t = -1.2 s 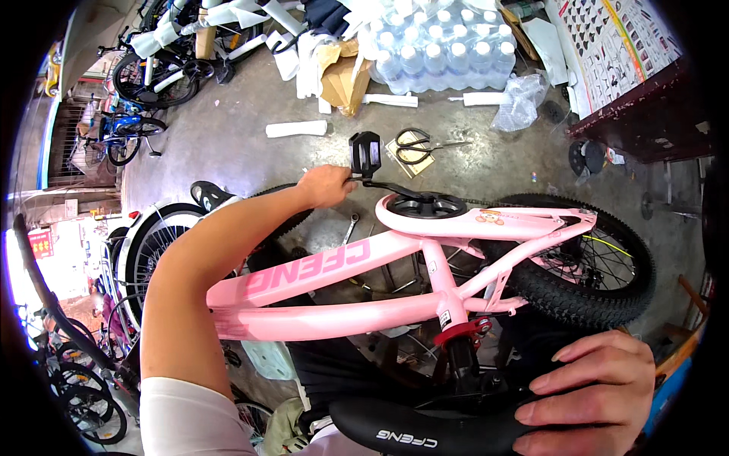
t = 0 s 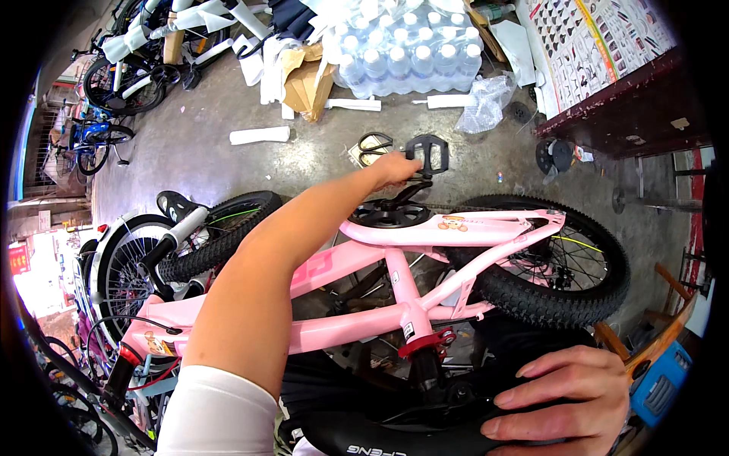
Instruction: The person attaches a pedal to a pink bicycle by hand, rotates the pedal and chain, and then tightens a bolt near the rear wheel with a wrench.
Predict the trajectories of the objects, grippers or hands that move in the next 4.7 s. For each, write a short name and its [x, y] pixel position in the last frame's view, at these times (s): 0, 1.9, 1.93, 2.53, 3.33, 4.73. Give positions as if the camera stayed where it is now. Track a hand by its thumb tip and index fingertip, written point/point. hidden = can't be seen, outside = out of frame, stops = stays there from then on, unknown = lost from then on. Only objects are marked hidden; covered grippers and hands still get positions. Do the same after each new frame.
pink children's bicycle: [359, 291] [339, 297] [337, 299] [357, 300] [334, 298] [350, 274]
black bicycle pedal: [427, 154] [313, 167] [311, 169] [445, 159] [318, 165] [345, 161]
flat metal wrench: [404, 179] [290, 199] [289, 202] [422, 188] [299, 197] [310, 201]
left hand: [419, 164]/[405, 175] [305, 179]/[290, 190] [303, 182]/[290, 195] [441, 169]/[422, 176] [307, 181]/[288, 191] [322, 213]/[294, 211]
right hand: outside/[509, 451] outside/[519, 433] outside/[517, 433] outside/[514, 453] outside/[522, 432] [621, 266]/[609, 266]

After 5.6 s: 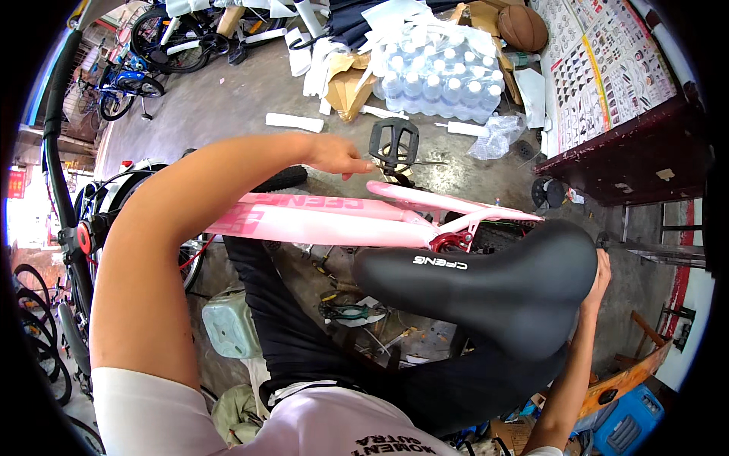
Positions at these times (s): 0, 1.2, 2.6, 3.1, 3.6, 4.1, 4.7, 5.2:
black bicycle pedal: [394, 141] [412, 144] [419, 145] [417, 143] [422, 146] [423, 144] [422, 145] [415, 143]
left hand: [373, 170]/[341, 177] [381, 170]/[364, 174] [376, 170]/[354, 173] stops
right hand: [596, 255]/[588, 260] [526, 185]/[525, 186] [436, 150]/[439, 160] [422, 139]/[438, 153] [438, 153]/[448, 163] [448, 123]/[438, 139] [450, 122]/[447, 149] [431, 128]/[428, 134]

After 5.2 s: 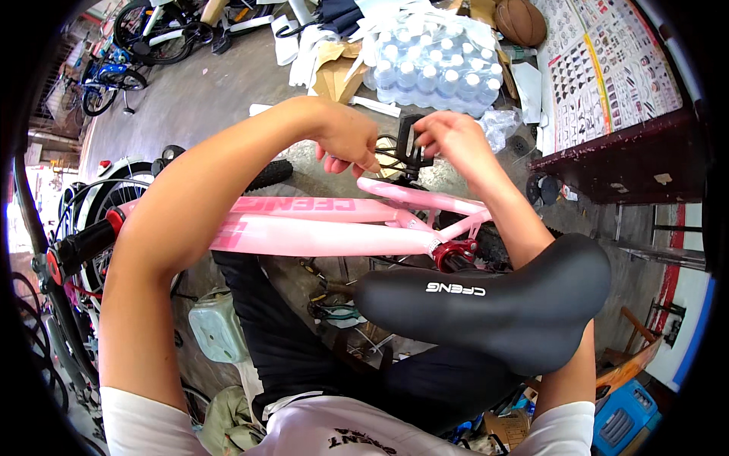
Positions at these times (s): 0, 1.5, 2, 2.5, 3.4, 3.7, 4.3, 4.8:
right hand: [432, 124]/[427, 130] [425, 117]/[418, 124] [421, 124]/[422, 134] [427, 125]/[425, 136] [445, 116]/[442, 128] [466, 103]/[461, 113] [437, 122]/[435, 137] [465, 132]/[453, 142]

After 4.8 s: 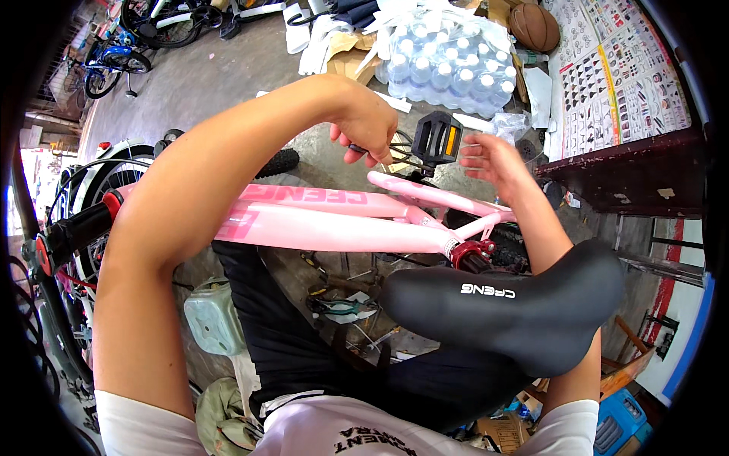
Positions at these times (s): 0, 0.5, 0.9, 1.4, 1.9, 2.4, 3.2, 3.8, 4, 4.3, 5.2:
right hand: [475, 131]/[462, 140] [443, 126]/[414, 132] [441, 112]/[436, 141] [447, 119]/[429, 139] [442, 116]/[441, 134] [444, 118]/[429, 144] [450, 118]/[443, 145] [452, 115]/[429, 132] [443, 119]/[438, 143] [466, 79]/[454, 102] [429, 138]/[429, 150]

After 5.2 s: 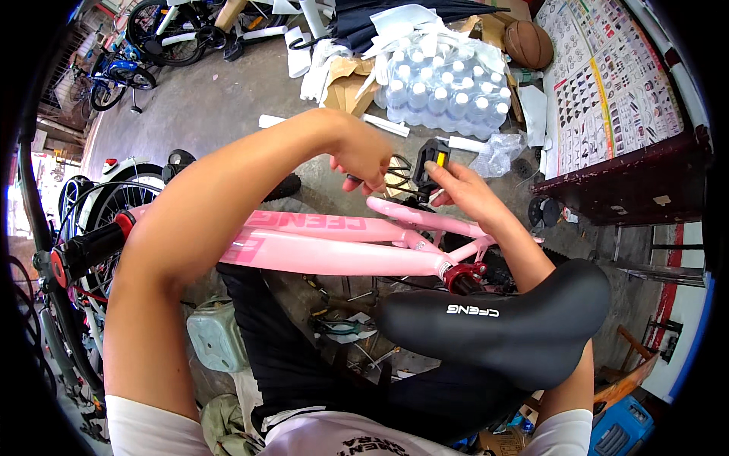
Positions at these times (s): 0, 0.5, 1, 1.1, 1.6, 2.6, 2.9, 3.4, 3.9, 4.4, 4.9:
black bicycle pedal: [432, 165] [434, 165] [443, 163] [431, 164] [431, 165] [432, 163] [432, 163] [438, 166] [447, 167] [437, 164] [439, 167]
flat metal wrench: [385, 187] [387, 185] [372, 178] [334, 175] [388, 171] [398, 167] [400, 172] [390, 189] [359, 145] [353, 148] [352, 150]
left hand: [387, 192]/[362, 192] [385, 193]/[363, 190] [349, 181]/[329, 179] [339, 173]/[321, 172] [382, 162]/[359, 154] [382, 159]/[369, 158] [398, 165]/[376, 160] [381, 192]/[372, 191] [355, 151]/[338, 153] stops
right hand: [428, 165]/[429, 175] [428, 166]/[429, 180] [428, 169]/[425, 181] [426, 169]/[424, 181] [431, 162]/[429, 182] [431, 169]/[432, 183] [432, 166]/[437, 183] [437, 161]/[446, 181] [499, 163]/[487, 173] [499, 177]/[491, 173] [509, 168]/[505, 172]

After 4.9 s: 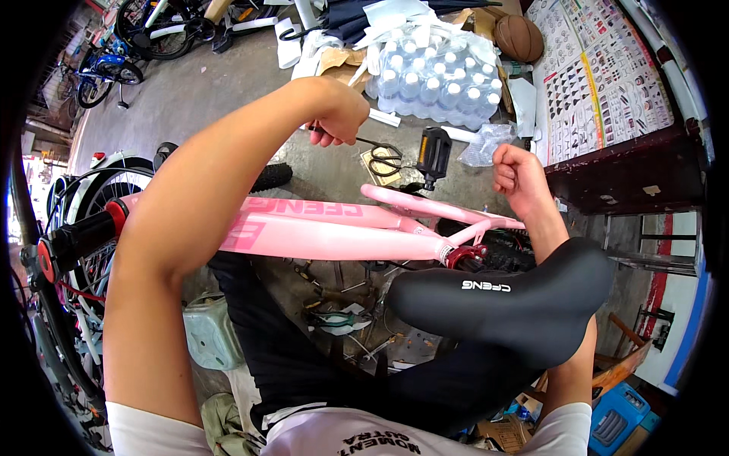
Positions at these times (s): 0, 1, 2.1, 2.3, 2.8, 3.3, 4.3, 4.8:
flat metal wrench: [346, 137] [395, 163] [390, 176] [392, 178] [394, 174] [386, 173] stops
left hand: [348, 141]/[330, 143] [394, 167]/[374, 168] [385, 179]/[381, 178] [389, 180]/[388, 181] [386, 175]/[384, 174] [386, 175]/[383, 175] [392, 174]/[386, 168] [398, 178]/[367, 180]
right hand: [503, 154]/[499, 158] [440, 162]/[439, 172] [439, 167]/[438, 173] [440, 166]/[438, 173] [435, 164]/[433, 170] [433, 161]/[427, 167] [435, 162]/[430, 168] [549, 249]/[549, 238]

